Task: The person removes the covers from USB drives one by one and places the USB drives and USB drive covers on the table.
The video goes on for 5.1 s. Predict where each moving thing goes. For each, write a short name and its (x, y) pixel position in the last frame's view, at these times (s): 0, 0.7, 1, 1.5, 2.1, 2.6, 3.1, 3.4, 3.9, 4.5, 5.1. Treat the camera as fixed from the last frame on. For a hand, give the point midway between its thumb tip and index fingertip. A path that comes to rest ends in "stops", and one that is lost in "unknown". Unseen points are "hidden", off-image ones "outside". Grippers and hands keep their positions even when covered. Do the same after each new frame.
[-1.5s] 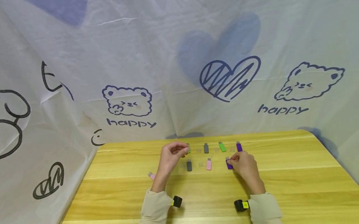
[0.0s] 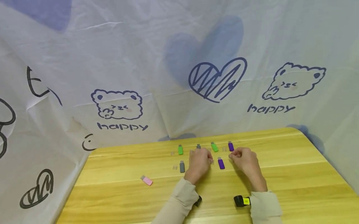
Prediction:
pink USB drive: (147, 180) (147, 180) (147, 180) (147, 180) (147, 180) (145, 179) (144, 179) (147, 179) (164, 168) (186, 154) (185, 153)
clear USB drive cover: (142, 177) (142, 177) (142, 177) (142, 177) (142, 177) (142, 178) (142, 177) (144, 179) (158, 165) (182, 152) (181, 151)
left hand: (210, 158) (200, 150) (183, 142) (153, 139) (138, 147) (133, 153) (132, 153) (134, 153) (146, 147) (169, 146) (180, 148)
right hand: (227, 154) (226, 153) (222, 147) (201, 145) (160, 161) (146, 171) (146, 177) (147, 176) (160, 166) (181, 152) (182, 151)

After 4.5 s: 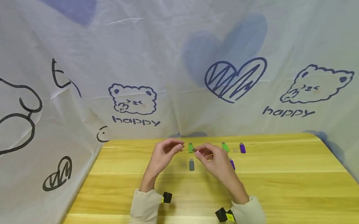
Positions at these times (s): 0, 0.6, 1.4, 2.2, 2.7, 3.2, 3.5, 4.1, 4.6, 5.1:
pink USB drive: (198, 153) (197, 152) (198, 157) (243, 153) (250, 164) stops
clear USB drive cover: (194, 150) (194, 149) (182, 144) (182, 145) (184, 146) (189, 149) (198, 152) (239, 158) (241, 165) (240, 164)
left hand: (181, 143) (192, 146) (182, 141) (180, 142) (183, 144) (187, 146) (197, 150) (234, 156) (238, 160) (238, 160)
right hand: (193, 150) (194, 150) (195, 153) (238, 149) (245, 158) (244, 160) (245, 160) (254, 155) (255, 155) (257, 156)

